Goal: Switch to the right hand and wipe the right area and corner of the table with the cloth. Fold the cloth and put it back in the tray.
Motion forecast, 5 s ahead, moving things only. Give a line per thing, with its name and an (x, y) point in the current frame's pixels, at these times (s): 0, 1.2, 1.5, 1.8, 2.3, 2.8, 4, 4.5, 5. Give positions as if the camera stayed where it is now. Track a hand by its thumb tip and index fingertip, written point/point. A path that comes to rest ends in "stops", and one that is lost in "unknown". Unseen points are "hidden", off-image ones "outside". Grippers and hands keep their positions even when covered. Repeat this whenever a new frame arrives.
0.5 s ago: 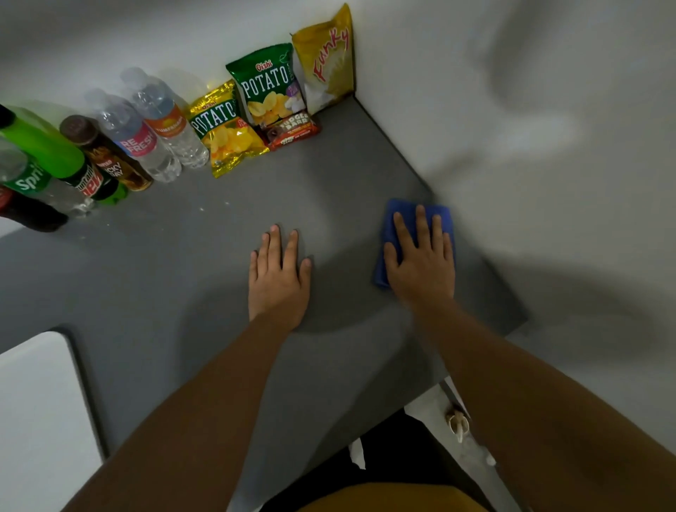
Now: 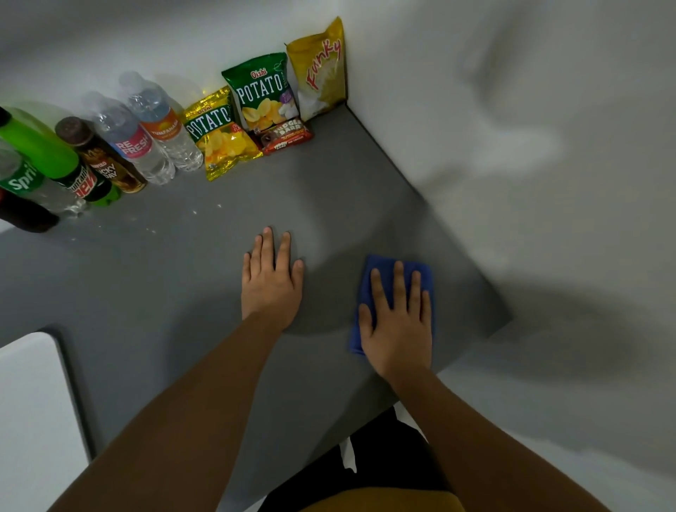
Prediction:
blue cloth: (393, 304) (360, 322) (381, 315) (374, 369) (340, 360) (375, 347) (335, 333) (282, 322) (240, 380)
left hand: (295, 262)/(281, 234) (266, 315)/(250, 285) (266, 315)/(251, 286) (267, 316)/(251, 285) (267, 316)/(251, 285) (264, 323)/(259, 302) (282, 335)/(288, 351) (231, 327)/(280, 322) (216, 411)/(224, 382)
right hand: (365, 307)/(384, 272) (332, 323)/(347, 286) (355, 317)/(369, 282) (344, 372)/(366, 332) (308, 356)/(331, 319) (349, 343)/(379, 314) (345, 297)/(360, 307) (300, 294)/(304, 296) (275, 351)/(282, 342)

